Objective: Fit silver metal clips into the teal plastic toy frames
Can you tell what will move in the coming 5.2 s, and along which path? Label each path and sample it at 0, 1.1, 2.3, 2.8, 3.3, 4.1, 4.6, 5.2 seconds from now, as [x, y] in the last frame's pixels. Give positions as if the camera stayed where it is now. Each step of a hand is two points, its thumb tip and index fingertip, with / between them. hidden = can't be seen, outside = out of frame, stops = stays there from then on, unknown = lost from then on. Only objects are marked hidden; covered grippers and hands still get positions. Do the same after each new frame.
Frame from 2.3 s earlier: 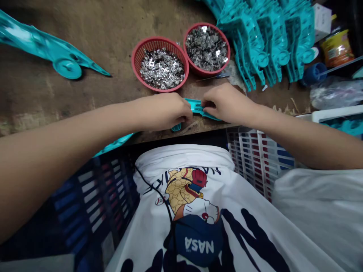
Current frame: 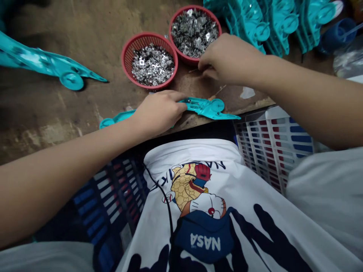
teal plastic toy frame: [170, 107] [178, 105] [175, 107] [176, 107] [175, 106] [175, 110] stops
small thin screwdriver: [199, 70] [203, 77] [199, 90] [197, 62] [193, 74] [194, 73] [192, 86] [193, 73]
left hand: [180, 110]/[187, 113] [176, 107]/[181, 103] [178, 105]/[185, 98] [177, 104]/[183, 100] [178, 105]/[181, 107] [179, 110]/[178, 107] stops
right hand: [205, 74]/[199, 70] [215, 84]/[215, 83] [217, 92]/[213, 94] [196, 87]/[187, 88] [196, 89]/[189, 92] [196, 90]/[189, 93] [193, 97]/[187, 99] [194, 86]/[184, 86]

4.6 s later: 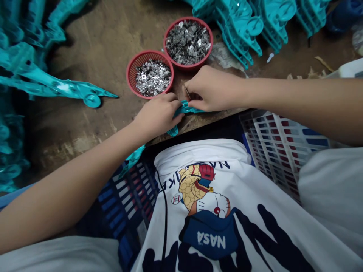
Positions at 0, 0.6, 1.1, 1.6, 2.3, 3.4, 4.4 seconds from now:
teal plastic toy frame: [177, 115] [177, 114] [176, 124] [171, 126] [191, 108] [177, 108] hidden
small thin screwdriver: [187, 92] [187, 80] [204, 70] [204, 70] [204, 70] hidden hidden
left hand: [180, 114]/[180, 111] [180, 113]/[179, 111] [179, 116]/[178, 115] [167, 102]/[168, 106] [141, 99]/[140, 107] outside [159, 124]/[156, 114]
right hand: [191, 101]/[186, 103] [189, 91]/[182, 92] [197, 122]/[193, 107] [195, 122]/[191, 110] [221, 104]/[215, 91] [205, 101]/[195, 89] [195, 105]/[194, 91]

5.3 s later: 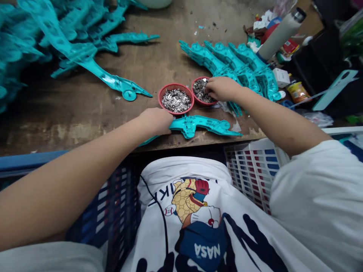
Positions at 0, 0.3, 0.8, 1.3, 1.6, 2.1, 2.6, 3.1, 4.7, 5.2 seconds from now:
small silver metal clip: hidden [212, 89] [210, 96] [210, 113] [210, 112] [204, 116] [203, 116] [202, 116] hidden [225, 80]
right hand: [210, 94]/[206, 95] [212, 91]/[208, 90] [209, 99]/[209, 95] [205, 118]/[211, 112] [202, 117]/[209, 110] [198, 119]/[203, 117] [203, 118]/[200, 118] [201, 118]/[199, 116] unknown

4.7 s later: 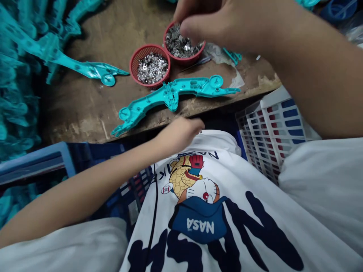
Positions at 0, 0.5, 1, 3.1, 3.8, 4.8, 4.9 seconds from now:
small silver metal clip: hidden [182, 4] [197, 9] [198, 79] [197, 79] [167, 70] [167, 64]
left hand: [196, 123]/[200, 126] [199, 138]/[197, 141] [196, 74]/[200, 81] [150, 74]/[150, 76] [166, 87]/[169, 88] [172, 61]/[168, 71] [171, 59]/[168, 69]

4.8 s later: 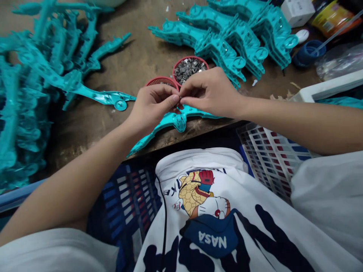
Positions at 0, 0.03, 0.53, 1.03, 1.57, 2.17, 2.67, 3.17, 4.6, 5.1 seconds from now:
teal plastic toy frame: [71, 82] [71, 82] [71, 82] [71, 82] [71, 82] [71, 82] [71, 82] [71, 82] [71, 82] [63, 91]
small thin screwdriver: hidden hidden hidden hidden [202, 93] [202, 106] [201, 109] [196, 89] [204, 92] hidden
small silver metal clip: [180, 99] [180, 94] [194, 102] hidden hidden hidden hidden hidden hidden hidden
left hand: [186, 93]/[180, 99] [185, 92]/[180, 97] [189, 131]/[198, 109] [186, 129]/[197, 111] [183, 131]/[192, 112] [182, 130]/[190, 104] [183, 131]/[193, 105] [183, 131]/[193, 107] [188, 132]/[195, 108] [103, 92]/[105, 89]
right hand: [178, 100]/[171, 100] [178, 97]/[171, 98] [195, 102]/[193, 104] unknown

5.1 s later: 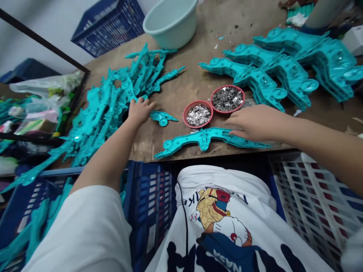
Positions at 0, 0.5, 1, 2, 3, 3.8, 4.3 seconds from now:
teal plastic toy frame: [138, 106] [181, 112] [203, 136] [206, 137] [206, 136] stops
left hand: [159, 108]/[159, 105] [166, 156]/[169, 154] [181, 137]/[176, 122] [197, 144]/[197, 136] [197, 144]/[198, 134] [198, 143]/[199, 130] [199, 144]/[198, 130]

